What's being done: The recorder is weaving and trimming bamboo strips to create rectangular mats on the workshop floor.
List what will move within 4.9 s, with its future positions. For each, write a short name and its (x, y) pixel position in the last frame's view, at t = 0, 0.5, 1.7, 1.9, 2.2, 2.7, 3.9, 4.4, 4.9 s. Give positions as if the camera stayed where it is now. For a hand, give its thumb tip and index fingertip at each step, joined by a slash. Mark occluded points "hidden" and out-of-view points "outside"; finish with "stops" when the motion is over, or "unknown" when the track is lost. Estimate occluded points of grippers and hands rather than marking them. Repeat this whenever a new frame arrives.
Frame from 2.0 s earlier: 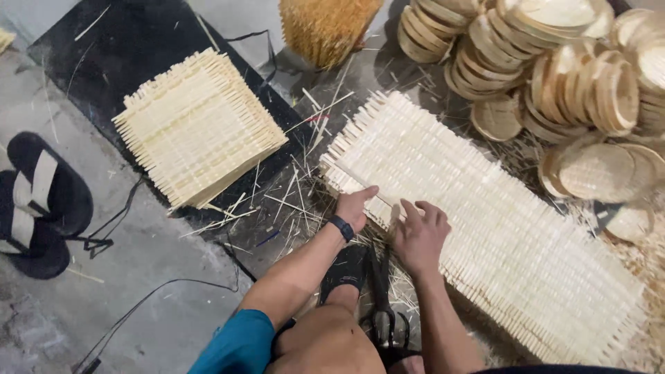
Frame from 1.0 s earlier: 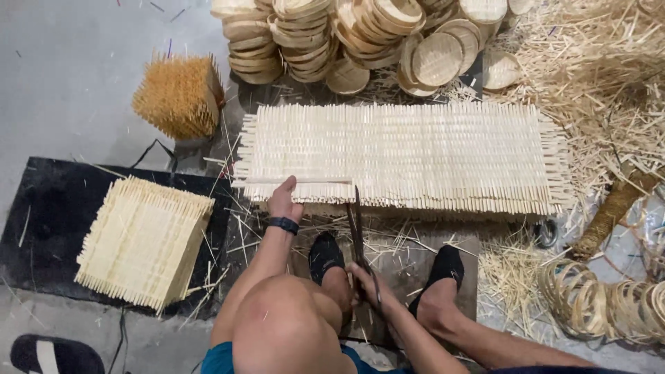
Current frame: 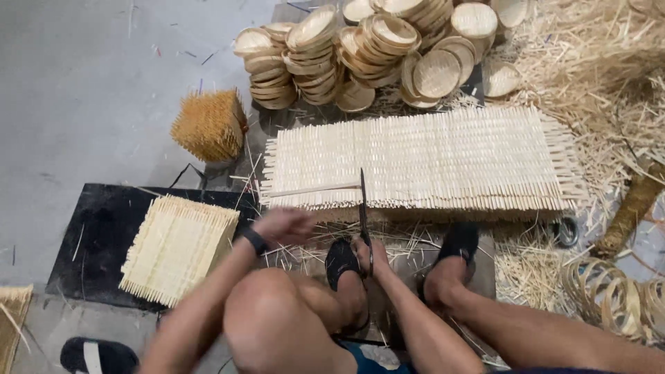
large black scissors: (365, 220) (369, 225) (366, 207) (368, 200) (368, 185) (371, 177) (351, 213) (349, 218) (346, 223)
thin bamboo measuring strip: (314, 189) (316, 199) (316, 210) (318, 210) (316, 205) (319, 205) (227, 91) (249, 157) (337, 133)
woven bamboo mat: (421, 163) (418, 169) (422, 172) (421, 168) (417, 167) (463, 160) stops
square woven bamboo piece: hidden hidden hidden hidden hidden (318, 177) (218, 56) (272, 134) (146, 229)
left hand: (306, 206)/(310, 212) (341, 191)/(339, 193) (339, 198)/(337, 197) (338, 194)/(340, 198) (339, 197)/(341, 197) (340, 193)/(343, 193) (256, 104)/(257, 128) (274, 192)/(271, 201) (149, 262)/(137, 259)
right hand: (355, 235)/(358, 248) (359, 248)/(363, 258) (364, 227)/(367, 231) (363, 220)/(365, 233) (366, 200)/(369, 215) (369, 187)/(367, 200) (354, 243)/(374, 232) (278, 208)/(281, 190) (336, 188)/(339, 184)

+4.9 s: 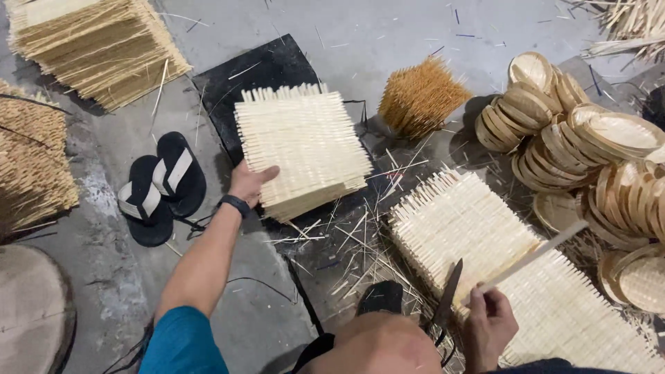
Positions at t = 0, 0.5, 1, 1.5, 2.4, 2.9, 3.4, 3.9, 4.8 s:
large black scissors: (445, 306) (445, 306) (445, 306) (445, 306) (445, 306) (445, 306) (441, 351) outside (450, 342)
thin bamboo measuring strip: (533, 256) (520, 275) (563, 286) (505, 312) (517, 322) (517, 323) (529, 330) outside (435, 243)
woven bamboo mat: (566, 317) (566, 317) (635, 373) outside (619, 370) (605, 368) outside outside (498, 278)
square woven bamboo piece: (301, 143) (297, 161) (308, 163) stops
left hand: (281, 172)/(274, 157) (275, 184)/(239, 171) (495, 269)/(474, 272) (474, 287)/(474, 270) (480, 287)/(476, 282) (484, 291)/(480, 284) (500, 304)/(497, 295) (575, 320)/(579, 315) (407, 222)/(414, 215)
right hand: (477, 292)/(479, 289) (490, 301)/(493, 302) (592, 347)/(589, 341) (549, 353)/(548, 348) (474, 304)/(483, 313) (430, 345)/(446, 350) outside/(433, 372) outside (429, 345)/(412, 352)

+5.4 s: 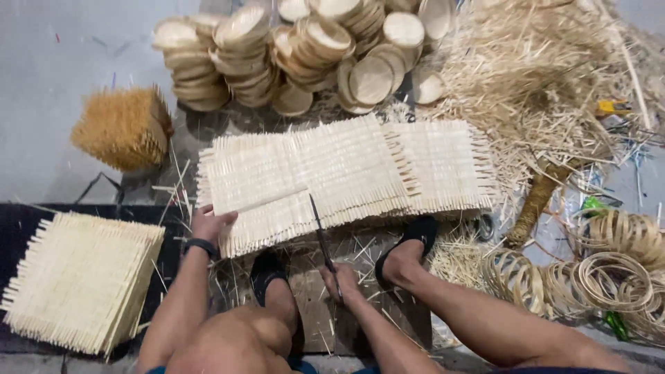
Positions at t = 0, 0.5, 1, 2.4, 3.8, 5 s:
large black scissors: (324, 249) (326, 255) (331, 254) (330, 241) (321, 224) (324, 195)
thin bamboo measuring strip: (268, 202) (211, 199) (211, 296) stops
woven bamboo mat: (312, 182) (313, 186) (313, 186) (315, 191) (315, 186) (368, 179)
left hand: (237, 215)/(225, 207) (224, 217)/(221, 218) (263, 266)/(260, 265) (303, 234)/(305, 235) (297, 233)/(301, 230) (299, 229)/(304, 226)
right hand: (321, 269)/(328, 280) (320, 273)/(325, 286) (325, 275)/(328, 290) (321, 261)/(327, 275) (324, 247)/(329, 254) (320, 216)/(325, 221)

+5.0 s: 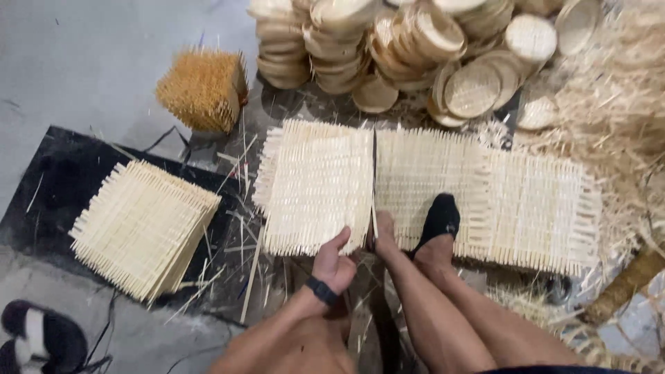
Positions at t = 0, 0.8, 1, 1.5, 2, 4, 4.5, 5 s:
large black scissors: (374, 195) (364, 241) (368, 263) (370, 284) (365, 264) hidden (366, 283) (369, 280)
thin bamboo measuring strip: (253, 274) (253, 274) (253, 274) (253, 274) (253, 274) (253, 274) (215, 302) hidden
woven bamboo mat: (431, 192) (431, 192) (431, 192) (419, 186) (410, 182) (151, 229) hidden hidden
square woven bamboo piece: (319, 189) (299, 185) (301, 174) (447, 172) (409, 161) (121, 239) (143, 233) (143, 233)
left hand: (345, 229)/(350, 227) (314, 228)/(326, 223) (313, 229)/(323, 224) (365, 265)/(370, 247) (374, 180)/(354, 172) (172, 235)/(180, 235) (249, 285)/(233, 278) (247, 282)/(246, 279)
right hand: (366, 216)/(369, 222) (366, 280)/(383, 273) (374, 294)/(395, 277) (468, 208)/(467, 200) (440, 188)/(443, 189) unknown

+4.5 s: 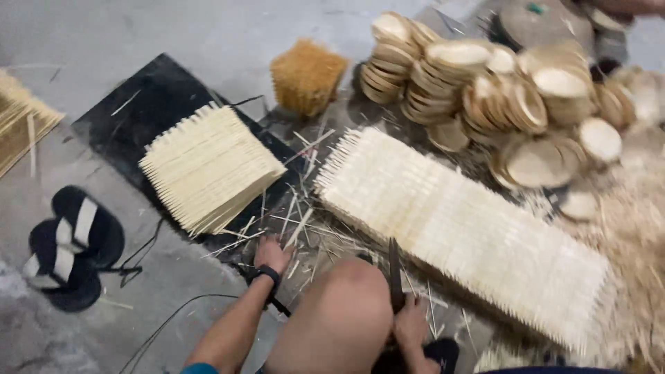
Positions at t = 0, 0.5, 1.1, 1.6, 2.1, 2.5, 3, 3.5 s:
large black scissors: (396, 280) (399, 279) (397, 273) (424, 303) (424, 303) (424, 303) (424, 303) hidden
thin bamboo measuring strip: (295, 233) hidden hidden hidden hidden hidden (492, 260) (471, 281)
long woven bamboo mat: (462, 237) (462, 237) (462, 237) (462, 237) (462, 237) (462, 237) (462, 237) (475, 192)
left hand: (289, 245)/(276, 233) (283, 242)/(281, 240) (289, 226)/(292, 221) unknown
right hand: (388, 308)/(406, 298) (401, 297)/(410, 291) (407, 284)/(406, 284) outside outside (454, 297)/(468, 279) (489, 292)/(486, 296) (445, 289)/(437, 297)

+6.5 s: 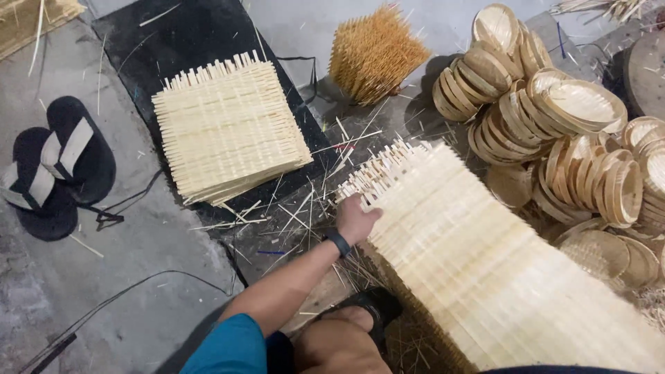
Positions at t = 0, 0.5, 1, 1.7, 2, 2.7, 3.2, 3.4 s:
large black scissors: outside outside outside outside outside outside outside (375, 366)
thin bamboo measuring strip: hidden hidden hidden hidden hidden (379, 223) (385, 237) (383, 239)
long woven bamboo mat: (499, 275) (471, 276) (476, 282) (479, 287) (485, 283) (473, 293) (468, 295) (466, 294)
left hand: (380, 213)/(374, 205) (370, 208)/(352, 190) (368, 212)/(345, 190) (381, 214)/(373, 204) (381, 233)/(389, 220) (387, 231)/(383, 224) (381, 228)/(374, 232) (380, 230)/(377, 227)

